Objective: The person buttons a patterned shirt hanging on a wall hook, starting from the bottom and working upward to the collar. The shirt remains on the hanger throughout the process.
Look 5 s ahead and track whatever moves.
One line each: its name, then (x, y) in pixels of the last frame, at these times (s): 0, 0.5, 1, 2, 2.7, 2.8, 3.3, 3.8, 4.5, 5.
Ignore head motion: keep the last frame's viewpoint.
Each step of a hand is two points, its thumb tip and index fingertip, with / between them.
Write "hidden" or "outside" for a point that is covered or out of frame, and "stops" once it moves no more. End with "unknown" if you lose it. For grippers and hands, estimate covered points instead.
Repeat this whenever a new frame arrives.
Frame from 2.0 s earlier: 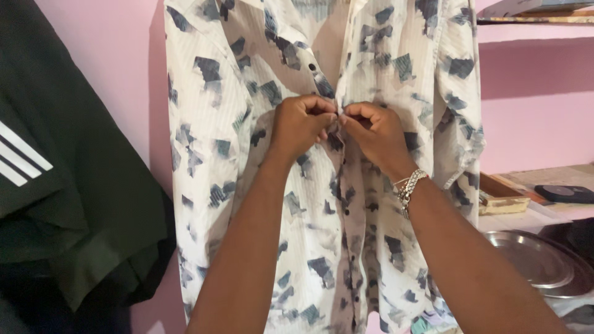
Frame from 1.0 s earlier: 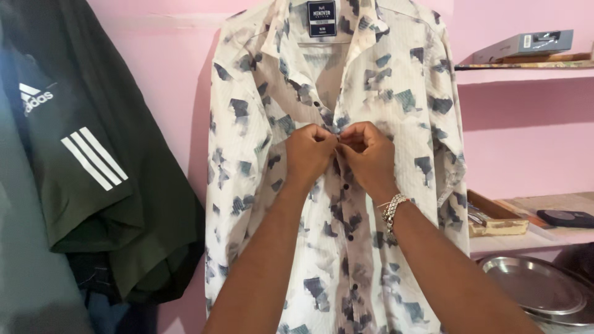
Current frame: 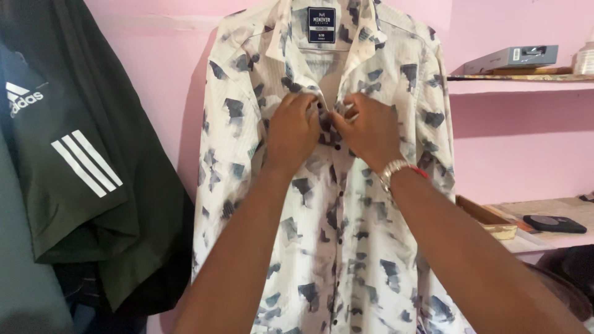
white patterned button-up shirt: (332, 188) (321, 181) (322, 180) (334, 178) (332, 177) (332, 179) (328, 179) (325, 176) (328, 182) (330, 182)
left hand: (316, 111)/(314, 96) (308, 109)/(314, 80) (317, 107)/(317, 98) (326, 101)/(328, 98) (323, 99)/(326, 100) (323, 99)/(326, 100) (319, 100)/(320, 106) (318, 100)/(318, 103) (315, 97)/(313, 94) (319, 84)/(324, 50)
right hand: (335, 114)/(346, 107) (327, 101)/(329, 105) (329, 103)/(330, 110) (333, 106)/(334, 108) (334, 104)/(332, 102) (331, 102)/(331, 98) (325, 108)/(328, 98) (325, 109)/(330, 97) (347, 100)/(344, 83) (348, 65)/(348, 63)

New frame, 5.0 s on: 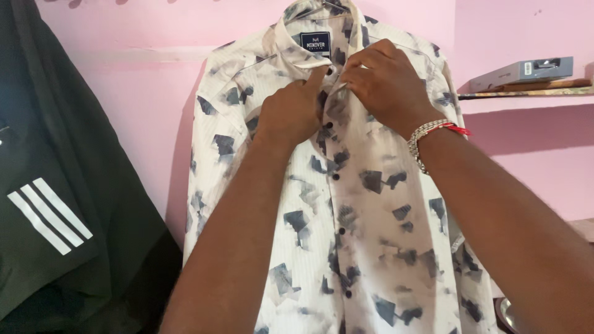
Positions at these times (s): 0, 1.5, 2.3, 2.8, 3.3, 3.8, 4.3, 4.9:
left hand: (316, 108)/(320, 70) (325, 65)/(321, 59) (327, 72)/(321, 59) (327, 71)/(320, 59) (322, 61)/(321, 51) (325, 65)/(322, 56) (324, 64)/(320, 52) (325, 58)/(323, 51)
right hand: (349, 85)/(348, 83) (338, 83)/(337, 80) (336, 80)/(339, 78) (339, 81)/(340, 77) (335, 76)/(332, 70) (334, 80)/(336, 75) (342, 72)/(339, 71) (338, 74)/(337, 65)

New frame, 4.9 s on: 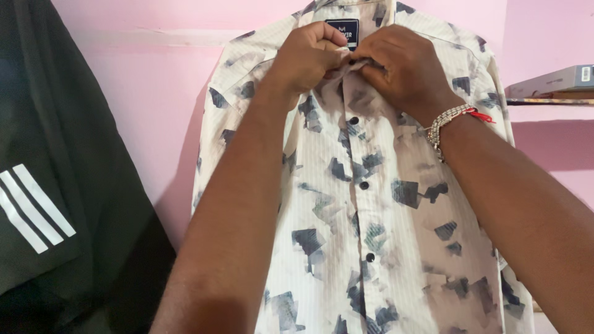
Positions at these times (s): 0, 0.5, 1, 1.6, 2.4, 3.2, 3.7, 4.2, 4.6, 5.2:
white patterned button-up shirt: (362, 243) (360, 245) (365, 248) (364, 250) (370, 250) (361, 244) (361, 236) (360, 242) (361, 242) (353, 231)
left hand: (346, 53)/(344, 45) (343, 59)/(346, 49) (338, 62)/(345, 43) (339, 69)/(342, 48) (359, 83)/(356, 66) (341, 79)/(346, 78) (349, 67)/(349, 67) (338, 70)/(341, 62) (340, 67)/(340, 55) (346, 50)/(346, 50)
right hand: (361, 71)/(361, 59) (359, 78)/(359, 64) (360, 75)/(357, 67) (363, 80)/(360, 65) (368, 78)/(370, 65) (378, 74)/(375, 74) (375, 70)/(382, 72) (372, 78)/(376, 74) (370, 79)/(364, 76) (357, 68)/(359, 62)

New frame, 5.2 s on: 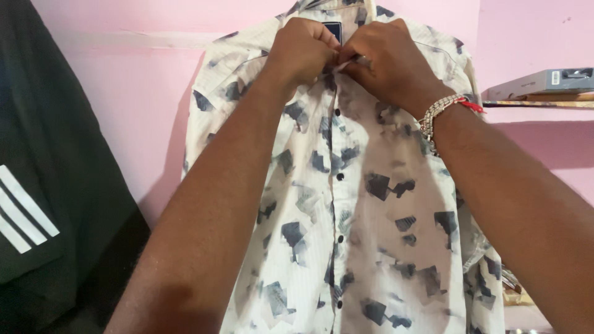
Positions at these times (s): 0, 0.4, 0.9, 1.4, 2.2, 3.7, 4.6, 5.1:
white patterned button-up shirt: (340, 227) (349, 229) (343, 231) (348, 236) stops
left hand: (333, 53)/(333, 54) (339, 70)/(340, 57) (330, 70)/(334, 62) (338, 53)/(342, 53) (330, 57)/(331, 56) (329, 59)/(334, 58) (334, 66)/(330, 61) (322, 60)/(330, 51)
right hand: (344, 71)/(346, 65) (349, 77)/(349, 73) (359, 71)/(356, 64) (346, 70)/(346, 61) stops

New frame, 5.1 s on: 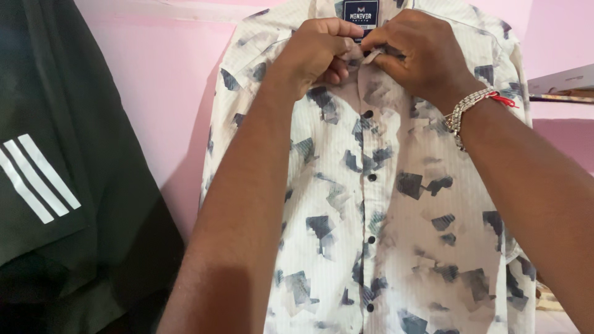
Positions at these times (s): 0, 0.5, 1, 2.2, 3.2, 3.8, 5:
white patterned button-up shirt: (368, 229) (369, 228) (364, 228) (367, 227) (378, 236) (374, 240) (354, 243)
left hand: (351, 45)/(360, 35) (358, 45)/(357, 45) (350, 48)/(347, 47) (368, 61)/(373, 57) (367, 58)/(380, 45) (378, 57)/(375, 56) (278, 25)/(257, 7)
right hand: (378, 59)/(375, 47) (371, 61)/(379, 37) (388, 55)/(381, 35) (401, 48)/(381, 35) (383, 57)/(387, 30) (393, 57)/(390, 42) (489, 37)/(498, 37)

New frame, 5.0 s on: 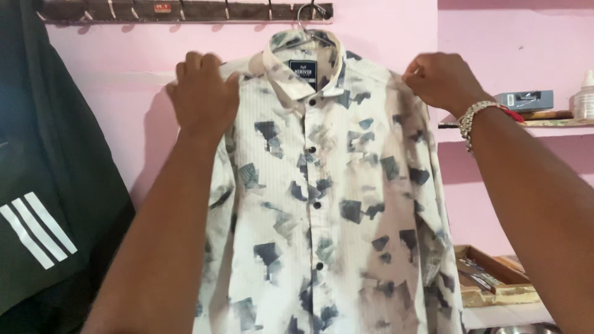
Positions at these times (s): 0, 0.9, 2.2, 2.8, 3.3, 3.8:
white patterned button-up shirt: (319, 252) (328, 241) (327, 237) (319, 240) (319, 229) (337, 241)
left hand: (235, 77)/(217, 64) (200, 49)/(198, 55) outside/(103, 323) outside outside outside
right hand: (401, 76)/(409, 75) (386, 52)/(395, 62) (510, 279)/(516, 279) outside outside outside

